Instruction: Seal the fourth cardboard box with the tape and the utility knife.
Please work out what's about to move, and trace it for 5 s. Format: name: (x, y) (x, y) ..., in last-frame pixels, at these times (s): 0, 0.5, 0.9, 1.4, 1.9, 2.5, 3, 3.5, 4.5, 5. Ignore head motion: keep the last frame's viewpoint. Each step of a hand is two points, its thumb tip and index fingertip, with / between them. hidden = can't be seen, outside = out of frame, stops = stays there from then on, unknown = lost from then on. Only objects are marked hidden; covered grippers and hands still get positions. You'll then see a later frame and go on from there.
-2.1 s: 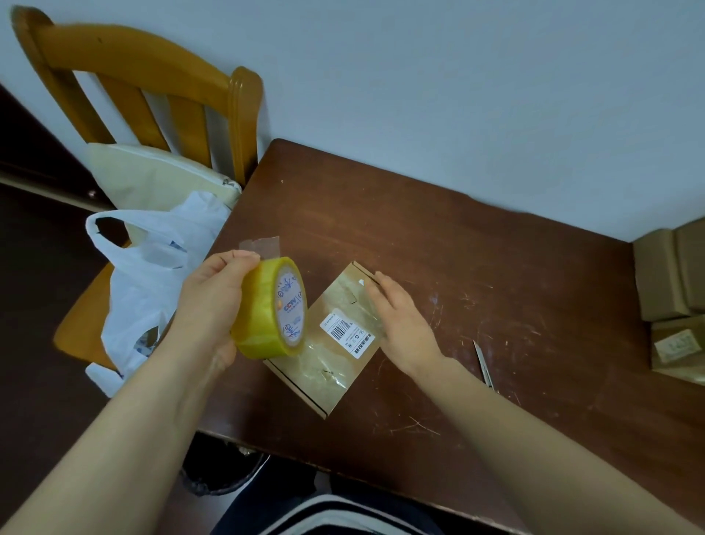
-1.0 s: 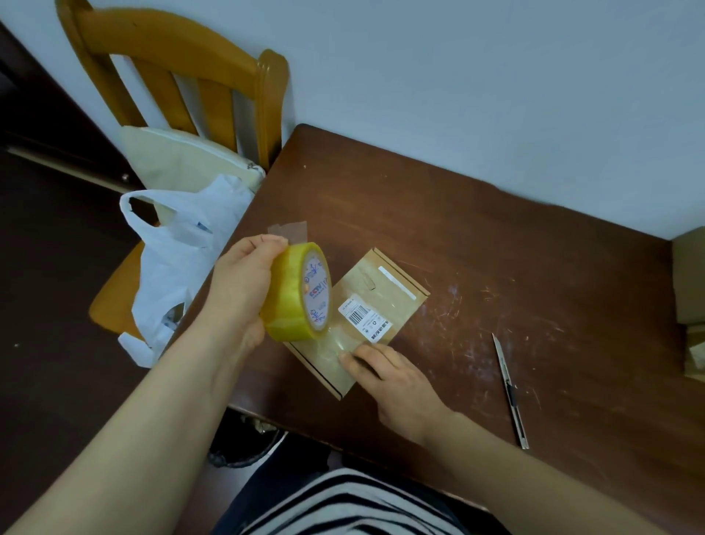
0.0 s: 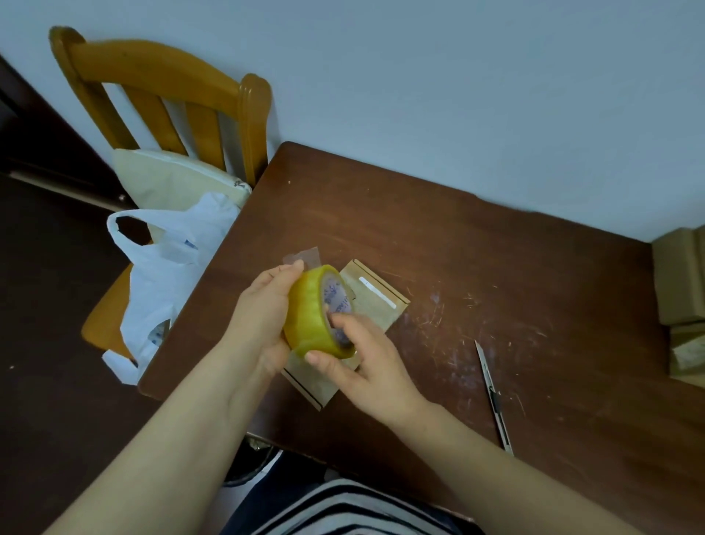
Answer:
yellowish roll of clear packing tape: (321, 313) (364, 331) (424, 337) (433, 344) (425, 349) (404, 342) (400, 340) (408, 341) (440, 391) (424, 396)
left hand: (304, 265)/(302, 268) (333, 280)/(323, 283) (301, 236)/(294, 242) (320, 253)/(316, 257) (321, 263)/(319, 270) (325, 269)/(319, 280) (323, 279)/(298, 278) (382, 359)/(332, 271) (409, 341)/(359, 265) (412, 362)/(407, 387)
right hand: (305, 357)/(319, 336) (360, 341)/(367, 339) (410, 309)/(426, 335) (419, 325)/(435, 346) (410, 329)/(434, 348) (385, 320)/(418, 341) (381, 319)/(411, 335) (381, 317)/(416, 340) (407, 357)/(435, 385) (403, 369)/(417, 395)

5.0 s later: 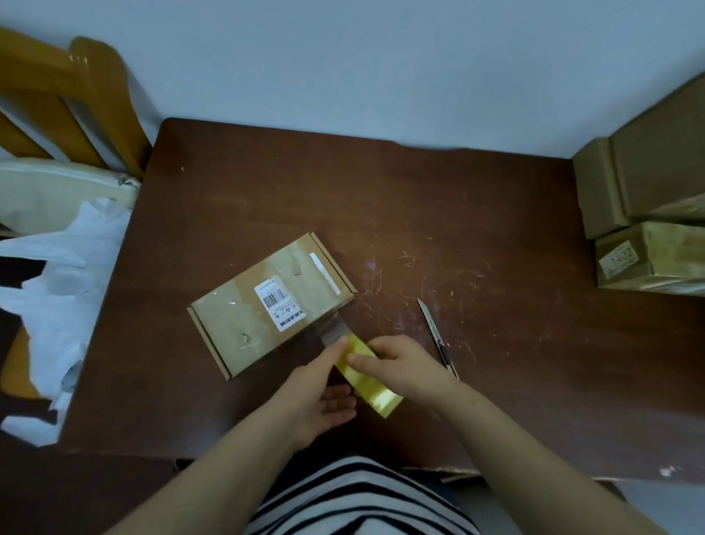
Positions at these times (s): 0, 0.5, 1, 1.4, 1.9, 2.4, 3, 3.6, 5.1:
flat cardboard box with barcode label: (273, 304) (273, 304) (273, 304) (273, 304) (273, 304) (283, 311) (281, 313) (283, 310) (290, 314)
yellowish roll of clear packing tape: (369, 376) (368, 371) (367, 372) (371, 371) (374, 377) (372, 396) (379, 427) (359, 416) (537, 392)
slim metal utility knife: (439, 342) (435, 349) (370, 309) (381, 294) (411, 301) hidden hidden (440, 301) (440, 301)
left hand: (352, 344)/(355, 368) (344, 330)/(353, 338) (336, 333)/(352, 341) (337, 338)/(353, 342) (344, 343)/(358, 345) (348, 353)/(358, 357) (361, 378)/(367, 377) (335, 360)/(342, 364) (365, 301)/(368, 304)
right hand: (342, 355)/(364, 375) (437, 356)/(445, 334) (354, 300)/(348, 297) (369, 300)/(360, 310) (408, 294)/(406, 281) (346, 320)/(305, 295) (332, 330)/(305, 296) (346, 322)/(314, 301) (506, 349)/(545, 375)

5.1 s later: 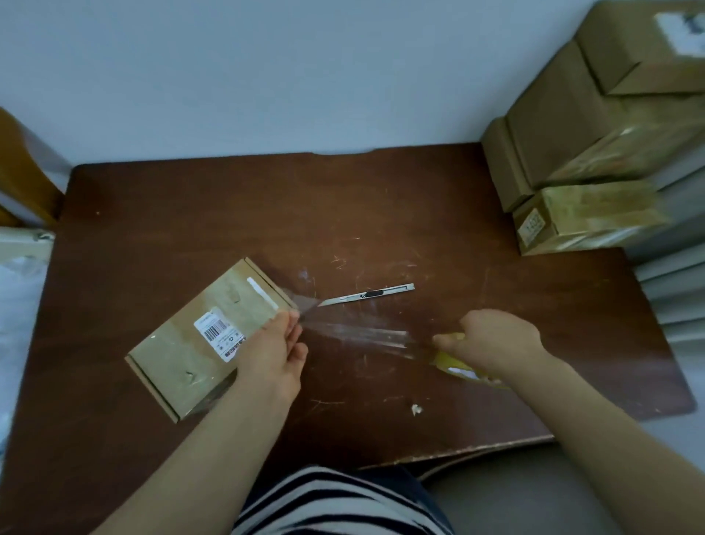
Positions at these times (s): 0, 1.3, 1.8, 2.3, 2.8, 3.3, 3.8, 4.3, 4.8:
flat cardboard box with barcode label: (211, 338) (211, 338) (211, 338) (211, 338) (211, 338) (211, 338) (206, 338) (189, 341) (146, 415)
yellowish roll of clear packing tape: (465, 365) (452, 343) stops
slim metal utility knife: (368, 295) (357, 279) (393, 361) (367, 367) (328, 402) stops
cut strip of clear tape: (347, 331) (330, 339) (332, 332) (327, 334) (286, 320) (256, 383) (255, 288) (204, 320) (185, 363)
left hand: (290, 311)/(292, 313) (309, 331)/(300, 330) (309, 333)/(304, 331) (310, 332)/(305, 331) (277, 319)/(271, 315) (220, 358)/(225, 360) (184, 393)/(143, 338) (186, 402)/(194, 361) (176, 380)/(217, 374)
right hand: (432, 331)/(470, 348) (371, 299)/(373, 278) (392, 356)/(382, 367) (372, 367)/(366, 375) (345, 356)/(344, 351) (269, 391)/(269, 384) (251, 333)/(247, 308) (202, 337)/(203, 315) (200, 365)/(194, 361)

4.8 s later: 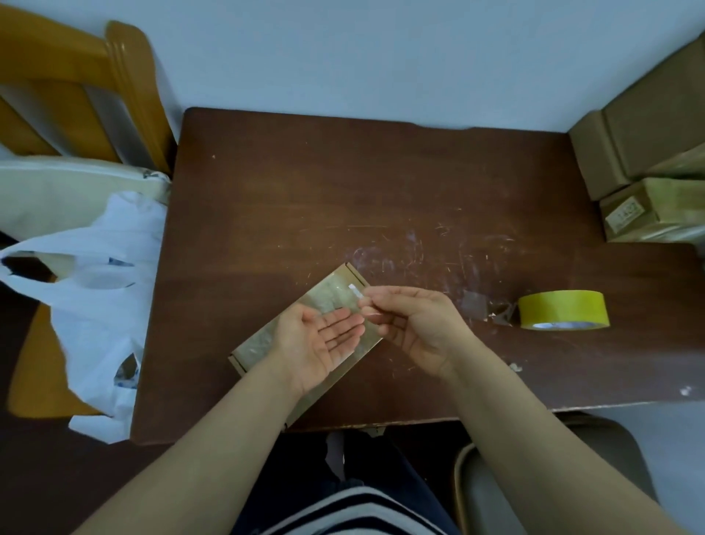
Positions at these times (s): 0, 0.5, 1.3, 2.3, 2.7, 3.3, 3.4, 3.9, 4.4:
cut strip of clear tape: (356, 296) (367, 242) (303, 384) (289, 377) stops
left hand: (320, 317)/(353, 317) (309, 291)/(374, 323) (282, 352)/(287, 344) (271, 340)/(268, 337) (270, 342)/(264, 337) (269, 343)/(255, 308) stops
right hand: (371, 299)/(364, 295) (403, 268)/(384, 254) (324, 416)/(317, 419) (306, 402)/(320, 400) (306, 401)/(320, 399) (303, 415)/(318, 403) (304, 421)/(317, 404) (303, 424)/(315, 395) (309, 425)/(322, 397)

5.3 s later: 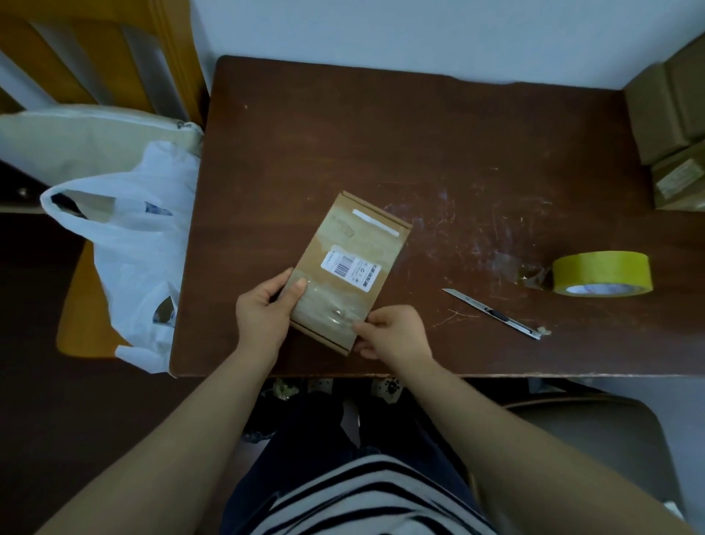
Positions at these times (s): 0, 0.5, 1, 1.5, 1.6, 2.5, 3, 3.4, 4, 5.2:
flat cardboard box with barcode label: (347, 272) (336, 249) (338, 254) (337, 249) (337, 251) (334, 256) (330, 257) (357, 239) (368, 229) (361, 234)
yellowish roll of clear packing tape: (601, 274) (601, 274) (601, 274) (601, 274) (601, 274) (601, 274) (601, 274) (601, 274) (577, 282) (621, 257)
cut strip of clear tape: (327, 308) (332, 296) (340, 297) (317, 289) (317, 290) (340, 296) hidden hidden hidden hidden
left hand: (300, 280)/(290, 268) (294, 283)/(286, 268) (309, 274)/(284, 246) (386, 310)/(373, 263) (386, 312)/(374, 264) (336, 299)/(312, 256) (379, 313)/(340, 258) (389, 297)/(366, 236) (368, 283)/(378, 235) (480, 215)/(533, 262)
right hand: (357, 326)/(362, 341) (304, 332)/(307, 276) (367, 282)/(383, 248) (385, 250)/(369, 252) (378, 253)/(367, 250) (361, 286)/(383, 256) (395, 286)/(388, 274) (565, 238)/(560, 220) (551, 284)/(541, 270) (547, 200)/(555, 223)

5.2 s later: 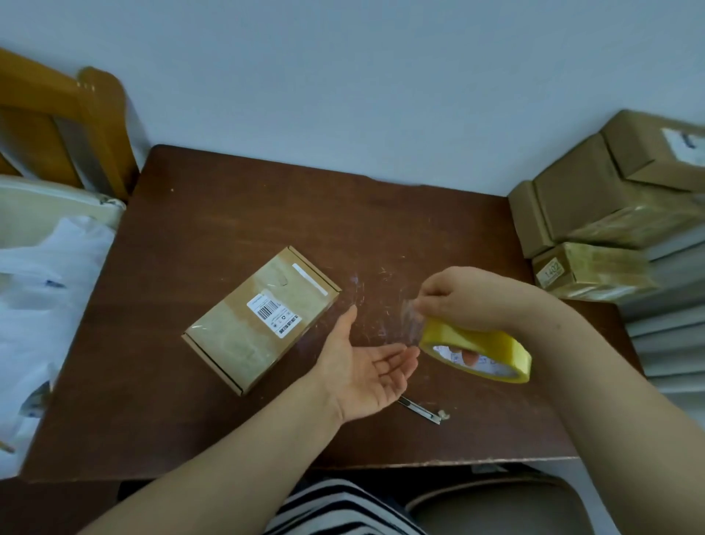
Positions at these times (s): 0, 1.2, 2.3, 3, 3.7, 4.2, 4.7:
yellowish roll of clear packing tape: (476, 351) (357, 334) (334, 347) (349, 342) (346, 348) (348, 345) (348, 328)
left hand: (364, 307)/(413, 351) (246, 244)/(245, 246) (248, 252)/(246, 239) (287, 260)/(269, 261) (321, 346)/(302, 262) (311, 354)/(306, 270) (290, 362)/(273, 277)
right hand: (411, 298)/(420, 319) (336, 309)/(322, 299) (319, 307)/(304, 314) (329, 305)/(320, 307) (330, 332)/(331, 312) (332, 331)/(333, 312) (327, 309)/(335, 282)

